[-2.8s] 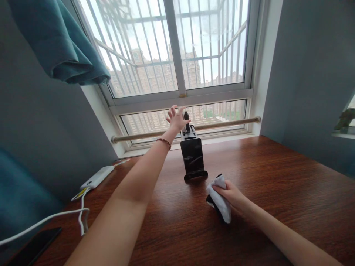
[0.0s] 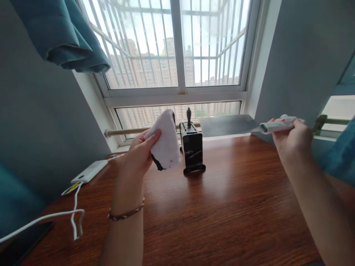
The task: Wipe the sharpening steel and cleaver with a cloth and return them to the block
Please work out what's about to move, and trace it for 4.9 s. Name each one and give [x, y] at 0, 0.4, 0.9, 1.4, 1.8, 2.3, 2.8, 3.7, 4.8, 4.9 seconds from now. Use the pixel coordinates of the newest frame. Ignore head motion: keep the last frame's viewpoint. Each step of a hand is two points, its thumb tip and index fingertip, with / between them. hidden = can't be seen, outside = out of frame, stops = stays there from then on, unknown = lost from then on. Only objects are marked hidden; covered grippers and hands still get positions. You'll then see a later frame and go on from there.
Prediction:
white and black cloth: [165, 140] [204, 169] [228, 166] [211, 164] [230, 169] [212, 168] [217, 165] [218, 177] [217, 172] [217, 171]
cleaver with white-wrapped handle: [241, 126] [229, 167] [232, 174] [229, 173] [223, 177] [230, 171] [230, 173] [228, 175] [220, 185] [216, 188]
left hand: [164, 133]/[164, 134] [204, 162]/[202, 158] [233, 171]/[230, 162] [217, 166]/[213, 162] [234, 180]/[234, 169] [215, 157]/[214, 156] [225, 172]/[233, 159] [260, 195]/[258, 181] [220, 214]/[222, 205] [212, 209]/[215, 203]
right hand: [294, 118]/[295, 116] [260, 152]/[258, 156] [256, 156]/[256, 161] [257, 157]/[257, 162] [255, 157]/[255, 162] [258, 157]/[258, 162] [256, 157]/[257, 162] [261, 162]/[262, 166] [214, 177]/[213, 173] [217, 174]/[216, 174]

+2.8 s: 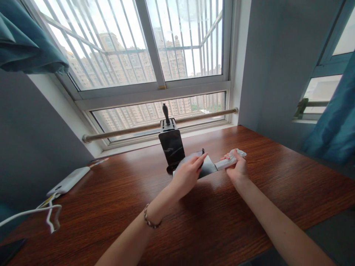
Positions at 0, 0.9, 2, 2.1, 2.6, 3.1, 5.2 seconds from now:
white and black cloth: [191, 162] [192, 174] [192, 169] [196, 167] [204, 176] [212, 164] [233, 151]
cleaver with white-wrapped handle: [209, 168] [205, 170] [194, 183] [191, 185] [191, 187] [196, 186] [191, 181]
left hand: [200, 169]/[207, 154] [230, 189]/[231, 174] [190, 213]/[194, 202] [184, 208]/[188, 201] [186, 200]/[182, 200] stops
right hand: [233, 149]/[234, 154] [235, 154]/[236, 159] [188, 175]/[189, 170] [196, 170]/[195, 170] [193, 187]/[196, 188] [203, 168]/[201, 161] [232, 145]/[233, 147]

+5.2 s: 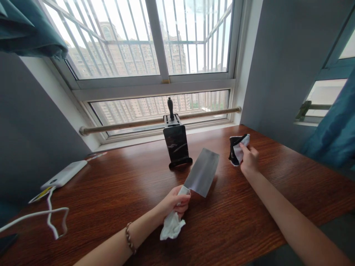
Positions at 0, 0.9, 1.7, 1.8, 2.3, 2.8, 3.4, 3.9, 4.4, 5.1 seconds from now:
white and black cloth: [239, 149] [209, 169] [238, 151] [239, 149] [205, 175] [200, 181] [201, 181] [216, 161] [224, 164] [208, 172]
cleaver with white-wrapped handle: [197, 178] [193, 177] [198, 179] [198, 180] [199, 183] [202, 182] [202, 181] [201, 186] [201, 185] [193, 184]
right hand: [239, 143]/[240, 145] [205, 186]/[195, 181] [246, 143]/[246, 139] [246, 147]/[246, 141] [201, 187]/[193, 183] [198, 194]/[187, 189] [200, 193]/[191, 193] [208, 167]/[203, 162] [215, 161]/[211, 156] [198, 191]/[190, 190]

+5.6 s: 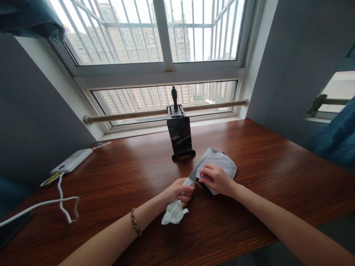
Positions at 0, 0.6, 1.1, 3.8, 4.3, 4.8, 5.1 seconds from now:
white and black cloth: [219, 168] [230, 169] [230, 168] [230, 164] [230, 162] [226, 160] [224, 158]
cleaver with white-wrapped handle: [197, 172] [199, 171] [200, 171] [205, 169] [206, 167] [204, 165] [203, 167]
left hand: [194, 189]/[190, 188] [194, 187]/[189, 187] [194, 188]/[189, 187] [191, 182]/[193, 200] [196, 194]/[193, 199] [191, 179]/[192, 196] [193, 184]/[192, 197]
right hand: [201, 179]/[201, 178] [210, 171]/[211, 173] [211, 166]/[213, 168] [227, 144]/[224, 150] [233, 145]/[228, 148] [230, 149]/[225, 150] [226, 150]/[225, 150]

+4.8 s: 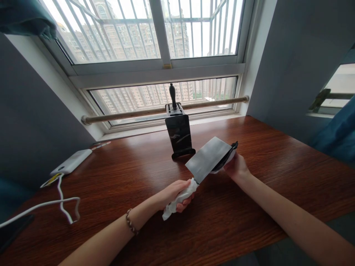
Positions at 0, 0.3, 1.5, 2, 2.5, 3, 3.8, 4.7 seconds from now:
white and black cloth: [226, 158] [225, 156] [222, 158] [205, 185] [223, 157] [212, 159] [213, 161] [205, 169]
cleaver with white-wrapped handle: [204, 164] [203, 166] [202, 166] [204, 162] [202, 165] [201, 172] [200, 174] [212, 177]
left hand: [191, 178]/[192, 196] [194, 183]/[193, 197] [195, 184]/[194, 196] [195, 185]/[194, 197] [195, 184]/[193, 196] [196, 186]/[194, 199] [196, 187]/[194, 201] [201, 195]/[194, 205]
right hand: [230, 147]/[225, 148] [226, 148]/[226, 148] [224, 149]/[224, 150] [202, 178]/[200, 176] [223, 150]/[225, 149] [218, 158]/[219, 160] [208, 167]/[204, 165] [198, 168]/[195, 165]

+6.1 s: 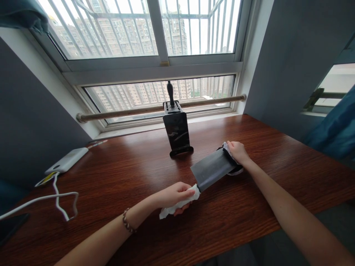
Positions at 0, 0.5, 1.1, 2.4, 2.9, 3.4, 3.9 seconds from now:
white and black cloth: [231, 157] [230, 157] [228, 153] hidden [228, 153] [208, 173] [208, 177]
cleaver with white-wrapped handle: [209, 172] [209, 173] [208, 173] [206, 171] [201, 166] [196, 160] [198, 160]
left hand: [196, 191]/[191, 201] [196, 191]/[191, 202] [196, 191]/[190, 202] [195, 190]/[191, 202] [193, 185]/[192, 197] [191, 178]/[190, 191] [193, 181]/[191, 193]
right hand: [228, 141]/[228, 150] [224, 142]/[231, 151] [221, 148]/[222, 150] unknown

